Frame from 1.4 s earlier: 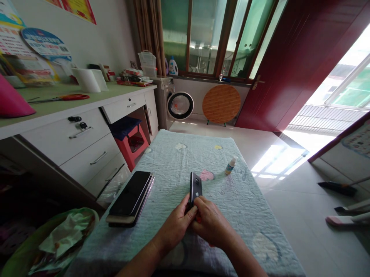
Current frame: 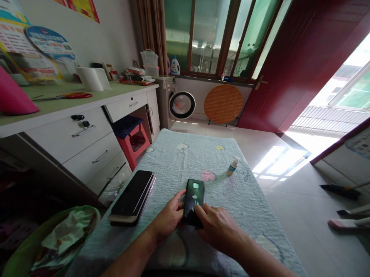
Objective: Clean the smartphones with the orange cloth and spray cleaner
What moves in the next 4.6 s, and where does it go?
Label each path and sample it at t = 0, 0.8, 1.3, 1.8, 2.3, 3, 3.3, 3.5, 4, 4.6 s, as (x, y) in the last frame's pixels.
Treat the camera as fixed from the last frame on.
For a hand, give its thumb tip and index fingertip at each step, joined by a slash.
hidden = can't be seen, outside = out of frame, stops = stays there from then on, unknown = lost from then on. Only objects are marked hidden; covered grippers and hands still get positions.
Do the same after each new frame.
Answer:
dark green phone case: (194, 202) (194, 202) (192, 198) (185, 184) (177, 179) (172, 168) (152, 158) hidden hidden hidden
orange cloth: hidden hidden hidden (209, 206) (210, 210) (211, 210) (211, 210) (212, 212) (215, 219) (193, 199)
left hand: (192, 209)/(188, 190) (194, 214)/(188, 189) (177, 210)/(190, 195) (185, 202)/(189, 195) (181, 193)/(182, 190) (182, 187)/(186, 177) (171, 164)/(169, 160) unknown
right hand: (201, 225)/(196, 218) (202, 227)/(199, 220) (206, 219)/(194, 206) (204, 207)/(203, 197) (205, 206)/(204, 206) (205, 206)/(204, 208) (205, 206)/(204, 208) (205, 206)/(204, 209) (205, 201)/(210, 205) (199, 203)/(192, 194)

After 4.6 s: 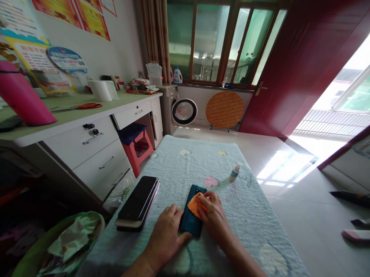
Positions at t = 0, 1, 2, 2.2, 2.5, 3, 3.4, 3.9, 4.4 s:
orange cloth: (197, 205) (202, 190) (195, 193) (196, 188) (194, 194) (195, 189) (189, 204) (190, 183) (202, 183)
left hand: (188, 230)/(186, 219) (197, 234)/(193, 212) (197, 232)/(193, 213) (197, 230)/(193, 211) (196, 231)/(194, 213) (197, 231)/(193, 212) (195, 231)/(203, 224) (194, 230)/(200, 227) (194, 231)/(199, 232)
right hand: (202, 209)/(196, 200) (205, 188)/(201, 193) (197, 192)/(193, 197) (199, 186)/(195, 191) (196, 193)/(193, 200) (197, 188)/(193, 194) (190, 204)/(187, 210) (194, 182)/(192, 187) (205, 183)/(203, 188)

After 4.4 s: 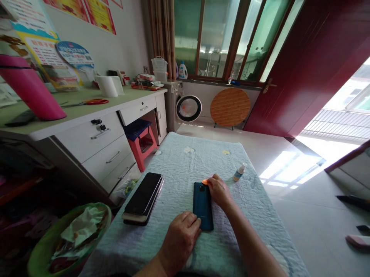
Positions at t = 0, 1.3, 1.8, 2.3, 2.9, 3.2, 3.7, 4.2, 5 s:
orange cloth: (206, 182) (210, 201) (203, 207) (201, 187) (198, 184) (198, 191) (192, 183) (191, 208) (195, 181)
right hand: (209, 182)/(206, 187) (208, 196)/(210, 196) (211, 217)/(199, 212) (202, 187)/(199, 191) (201, 186)/(197, 191) (200, 192)/(196, 197) (195, 183)/(191, 188) (193, 207)/(191, 212) (199, 181)/(195, 184)

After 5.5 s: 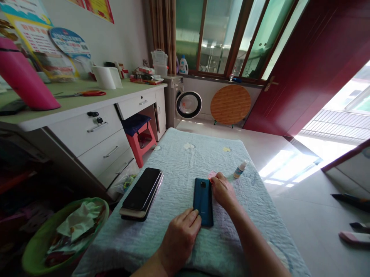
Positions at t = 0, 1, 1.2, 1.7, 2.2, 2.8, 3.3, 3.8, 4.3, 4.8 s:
orange cloth: (211, 179) (208, 213) (205, 209) (205, 184) (203, 206) (196, 178) (203, 177) (197, 177) (211, 178) (214, 199)
right hand: (214, 183)/(211, 186) (214, 219)/(208, 225) (208, 209)/(204, 215) (208, 184)/(204, 188) (206, 209)/(201, 214) (198, 178)/(196, 183) (204, 177)/(203, 183) (200, 176)/(198, 181) (213, 179)/(210, 183) (215, 201)/(213, 208)

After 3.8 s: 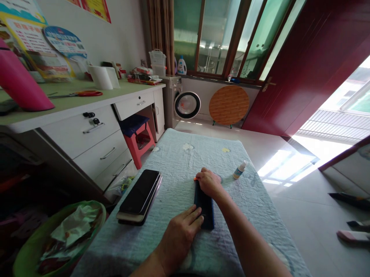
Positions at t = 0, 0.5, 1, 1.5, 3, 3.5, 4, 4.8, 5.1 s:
orange cloth: (196, 178) (210, 179) (213, 200) (214, 229) (195, 179) (192, 198) (194, 186) (202, 178) (210, 182)
left hand: (196, 226)/(205, 218) (198, 225)/(205, 217) (197, 225)/(205, 218) (198, 225)/(204, 218) (197, 227)/(202, 214) (198, 223)/(200, 217) (196, 225)/(199, 228) (199, 226)/(205, 215) (199, 226)/(205, 216)
right hand: (199, 178)/(196, 182) (212, 180)/(209, 185) (214, 202)/(212, 210) (216, 227)/(213, 235) (199, 178)/(194, 181) (195, 199)/(191, 203) (196, 186)/(193, 190) (204, 178)/(202, 183) (210, 182)/(209, 188)

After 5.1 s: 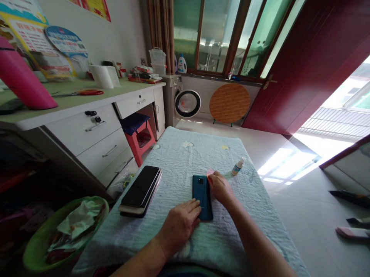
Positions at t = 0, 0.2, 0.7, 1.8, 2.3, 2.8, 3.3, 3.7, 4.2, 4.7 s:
orange cloth: (209, 178) (209, 188) (201, 193) (198, 218) (207, 220) (192, 218) (201, 221) (197, 215) (201, 226) (197, 226)
left hand: (197, 219)/(204, 210) (197, 220)/(203, 210) (199, 218)/(201, 212) (197, 203)/(203, 199) stops
right hand: (209, 178)/(208, 184) (211, 189)/(209, 195) (203, 194)/(198, 198) (201, 215)/(198, 223) (210, 217)/(207, 225) (194, 215)/(192, 221) (203, 219)/(201, 224) (205, 222)/(195, 216) (208, 225)/(202, 233) (201, 224)/(199, 227)

